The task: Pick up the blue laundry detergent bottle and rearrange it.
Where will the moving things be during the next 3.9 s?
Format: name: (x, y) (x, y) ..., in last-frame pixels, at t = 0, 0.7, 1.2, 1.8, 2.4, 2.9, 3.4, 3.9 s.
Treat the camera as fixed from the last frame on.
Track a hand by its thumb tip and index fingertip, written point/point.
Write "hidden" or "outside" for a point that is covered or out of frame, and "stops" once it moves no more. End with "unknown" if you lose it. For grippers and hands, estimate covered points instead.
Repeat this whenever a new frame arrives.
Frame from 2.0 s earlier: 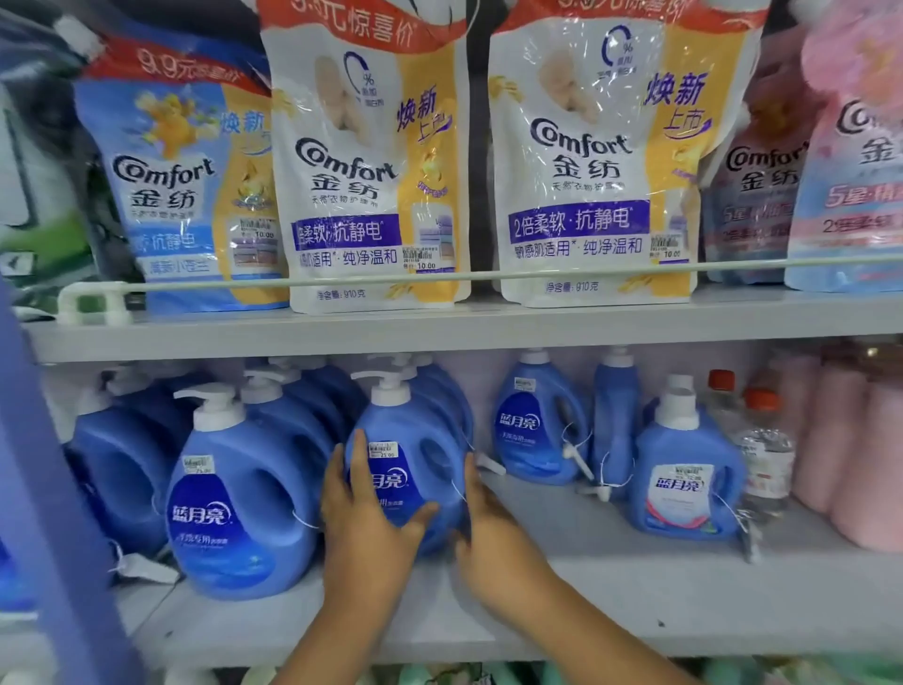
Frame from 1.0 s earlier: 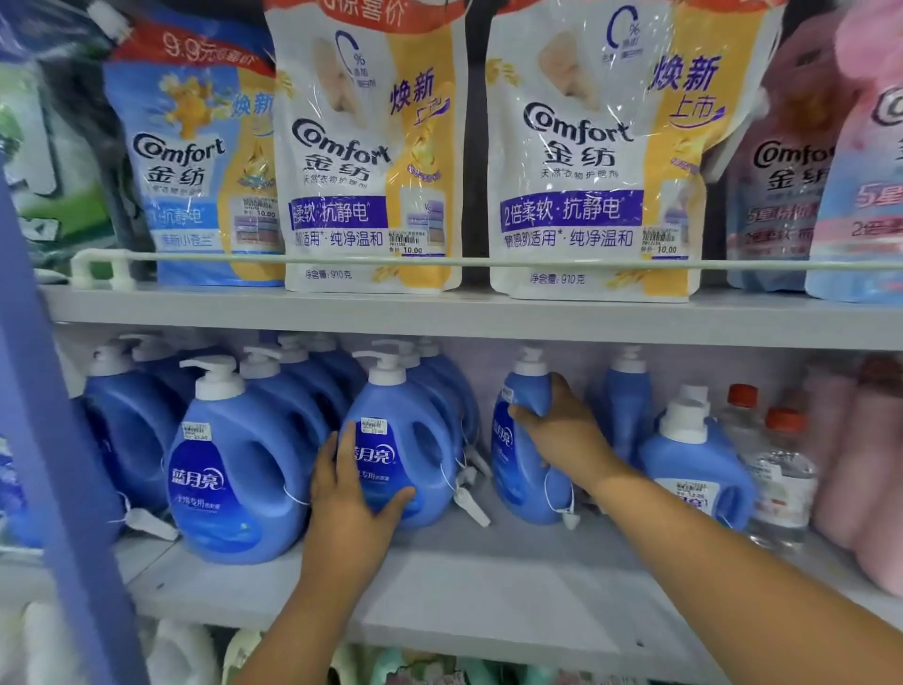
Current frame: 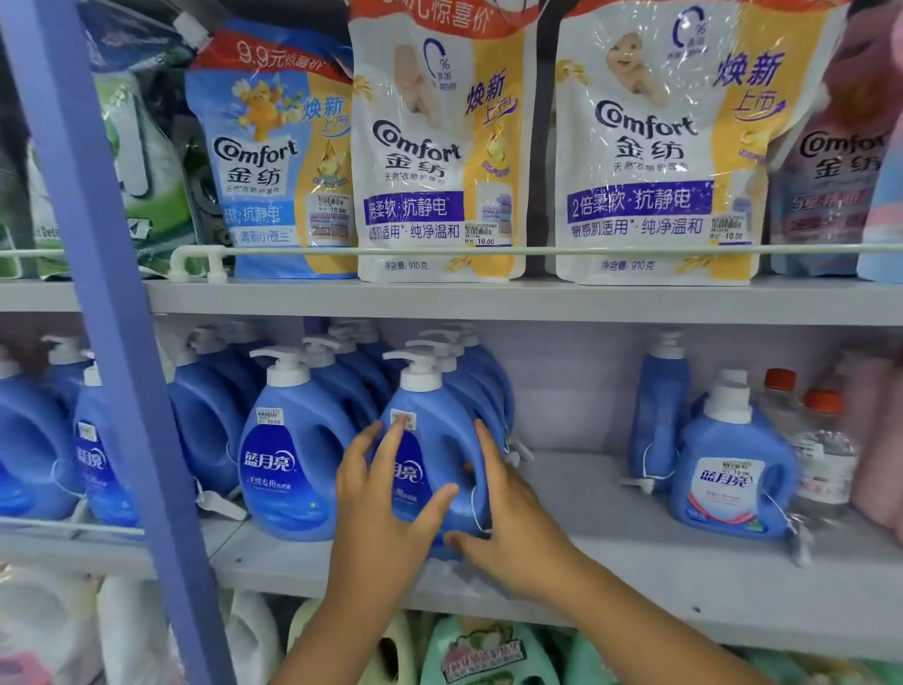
large blue pump detergent bottle: (659, 417) (660, 420) (610, 439) (599, 461) (578, 460) (564, 478) (549, 477) (549, 477)
left hand: (453, 487)/(409, 415) (441, 481)/(393, 401) (443, 476)/(396, 401) (466, 495)/(428, 441) (523, 476)/(510, 443) (558, 462)/(503, 405) (721, 507)/(717, 475) (719, 409)/(702, 409)
right hand: (439, 535)/(482, 420) (640, 350)/(653, 358) (584, 356)/(602, 338) (579, 385)/(598, 350) (610, 461)/(595, 437) (606, 467)/(591, 454) (730, 505)/(717, 475) (792, 490)/(783, 460)

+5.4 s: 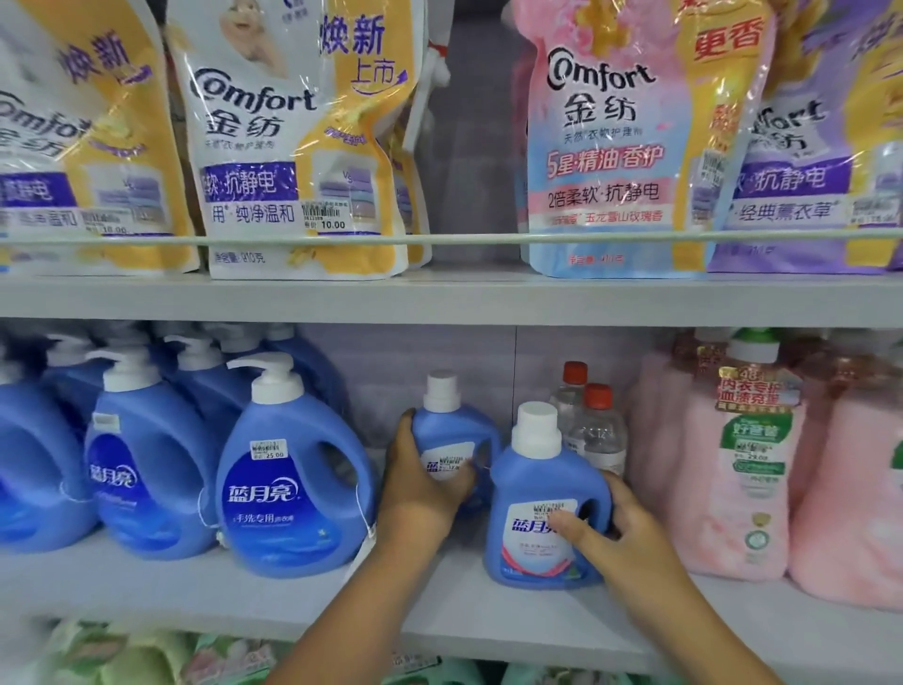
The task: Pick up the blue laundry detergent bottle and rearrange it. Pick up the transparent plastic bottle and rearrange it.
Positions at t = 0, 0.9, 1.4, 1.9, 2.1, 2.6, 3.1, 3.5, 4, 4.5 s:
small blue detergent bottle with white cap: (545, 506) (506, 505) (478, 489) (482, 491) (480, 494) (472, 498) (453, 495) stops
small blue detergent bottle with white cap: (454, 449) (463, 433) (493, 444) stops
clear bottle with red cap: (598, 441) (598, 441) (598, 441) (598, 441) (598, 441) (598, 441) (596, 474) (704, 546) (710, 537) (712, 533)
clear bottle with red cap: (570, 403) (570, 403) (570, 403) (570, 403) (570, 403) (570, 403) (570, 403) (575, 423) (567, 420) (592, 499)
left hand: (474, 472)/(434, 415) (441, 448)/(449, 431) (446, 461)/(446, 438) (441, 489)/(446, 444) (437, 479)/(448, 459) (463, 516)/(434, 447) (565, 446)/(575, 420) (617, 406)/(613, 415) (620, 439)/(596, 430) (682, 521)/(629, 491)
right hand: (551, 520)/(565, 481) (514, 517)/(525, 477) (466, 510)/(509, 439) (471, 534)/(502, 451) (463, 537)/(501, 451) (580, 477)/(614, 436) (573, 485)/(597, 450) (668, 564)/(715, 498) (687, 583)/(733, 500) (694, 600)/(735, 512)

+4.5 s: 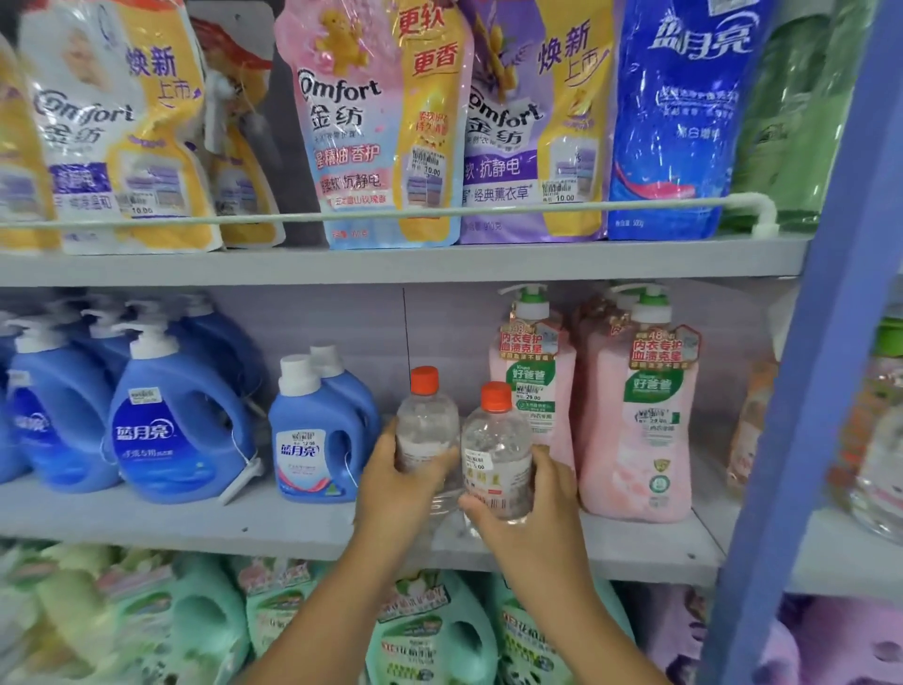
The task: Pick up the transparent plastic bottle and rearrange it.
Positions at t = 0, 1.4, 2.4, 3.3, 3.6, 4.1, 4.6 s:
clear bottle with red cap: (497, 459) outside outside outside outside outside outside
clear bottle with red cap: (427, 441) outside outside (805, 479) (827, 505) (837, 473) (831, 455)
left hand: (461, 447)/(432, 427) outside outside outside outside outside outside
right hand: (460, 506)/(513, 442) outside outside outside outside outside outside

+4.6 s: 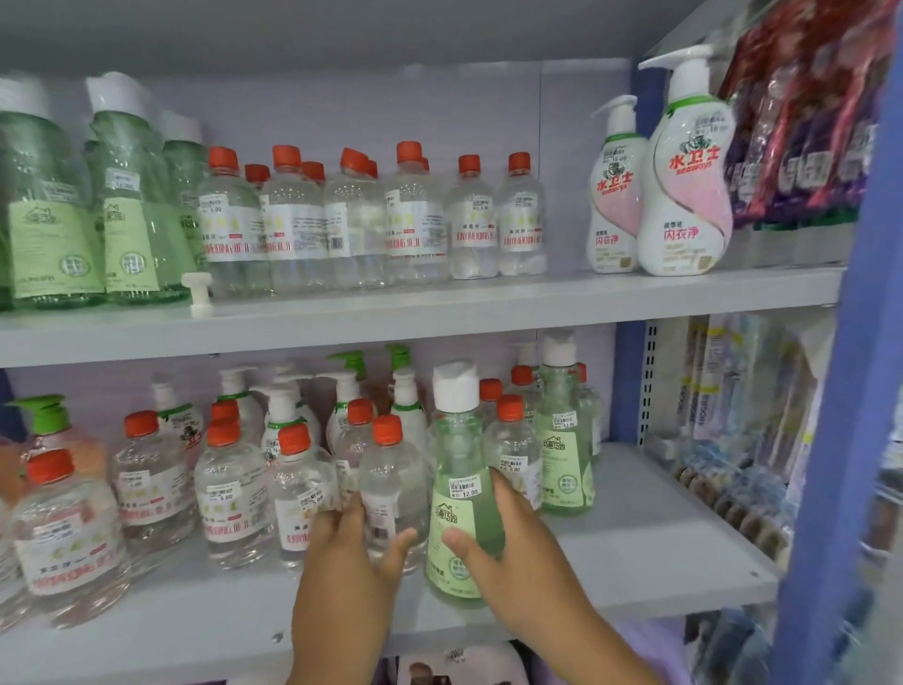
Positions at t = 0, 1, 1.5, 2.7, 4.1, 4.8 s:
clear bottle with red cap: (394, 494) (358, 488) stops
green bottle with white cap: (463, 491) (493, 508) (501, 579) outside outside outside
green bottle with white cap: (563, 431) (585, 457) (642, 549) outside (52, 196) (54, 193)
left hand: (412, 528)/(366, 488) (545, 584)/(488, 508) outside/(515, 579) outside outside outside
right hand: (446, 530)/(464, 466) (563, 493)/(581, 451) (618, 637)/(636, 531) outside outside/(56, 237) (5, 121)/(142, 104)

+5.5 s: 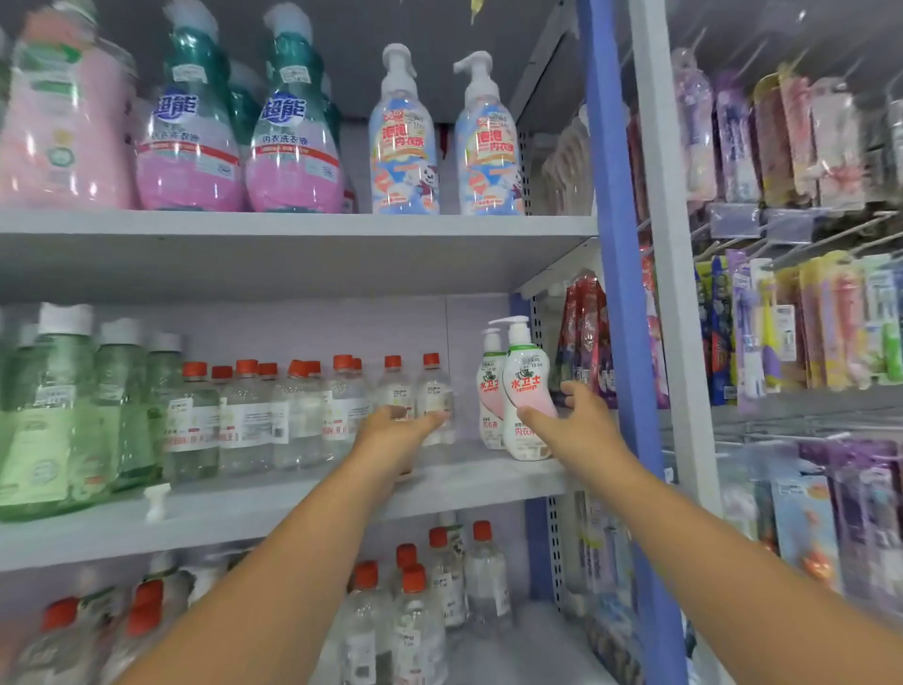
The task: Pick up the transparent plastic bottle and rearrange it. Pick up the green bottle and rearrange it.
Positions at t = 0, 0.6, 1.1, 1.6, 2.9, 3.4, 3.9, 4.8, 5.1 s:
clear bottle with red cap: outside outside outside outside outside outside (292, 678) outside (384, 677)
white and pink pump bottle: (526, 398) (528, 399) (531, 397) (551, 570) (495, 600) (490, 591) stops
white and pink pump bottle: (492, 395) (491, 397) (439, 407) (461, 595) (451, 683) (498, 649) (520, 626) (519, 618) (519, 618)
clear bottle with red cap: (418, 633) (418, 633) (418, 633) (418, 633) (418, 633) (418, 633) (418, 633) (470, 667) (459, 658)
left hand: (447, 409)/(409, 412) (504, 406)/(501, 399) (456, 399)/(446, 401) (493, 593)/(464, 565) outside outside/(491, 684) outside/(284, 660) outside/(332, 674) outside/(335, 673)
right hand: (518, 409)/(557, 384) (515, 404)/(529, 391) (516, 405)/(530, 389) (538, 599)/(552, 545) (483, 646)/(490, 605) outside/(496, 648) (516, 647)/(539, 611) outside/(414, 632) outside/(406, 649)

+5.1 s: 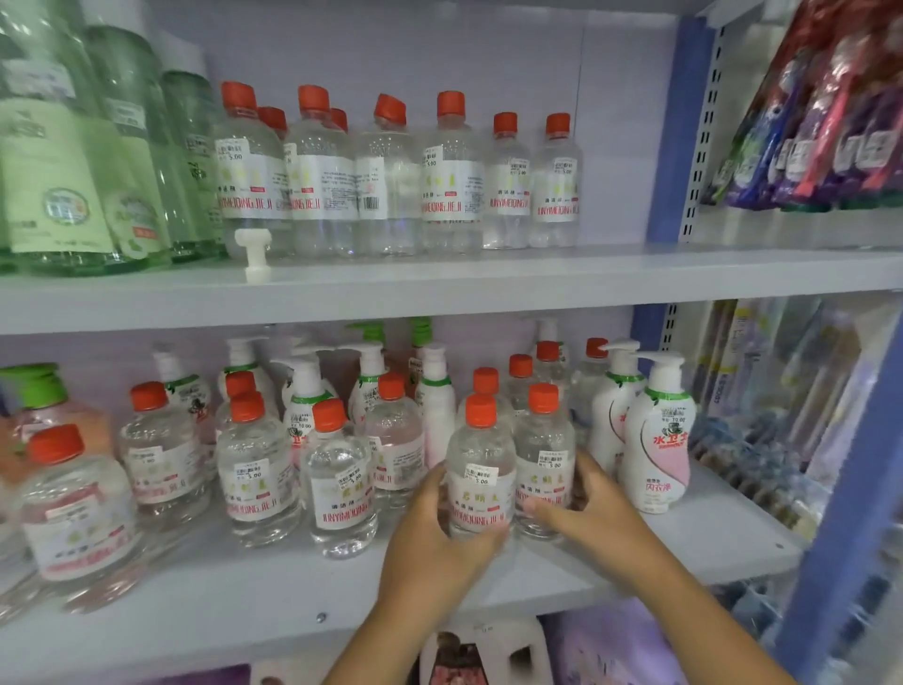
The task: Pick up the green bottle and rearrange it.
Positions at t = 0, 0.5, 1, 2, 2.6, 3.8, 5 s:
clear bottle with red cap: (481, 473) (455, 511) (472, 240) (539, 178) (512, 182) stops
clear bottle with red cap: (543, 462) (539, 491) (720, 226) (626, 168) (569, 183) (583, 175) (573, 177)
left hand: (513, 530)/(474, 473) (521, 585)/(457, 519) (679, 410)/(515, 254) (594, 210)/(525, 172) (548, 216)/(511, 206) (564, 204)/(510, 223) (384, 506)/(341, 470)
right hand: (523, 512)/(537, 455) (535, 568)/(553, 485) (847, 425)/(745, 216) (619, 201)/(632, 182) (559, 210)/(562, 199) (583, 198)/(596, 211) (451, 475)/(499, 438)

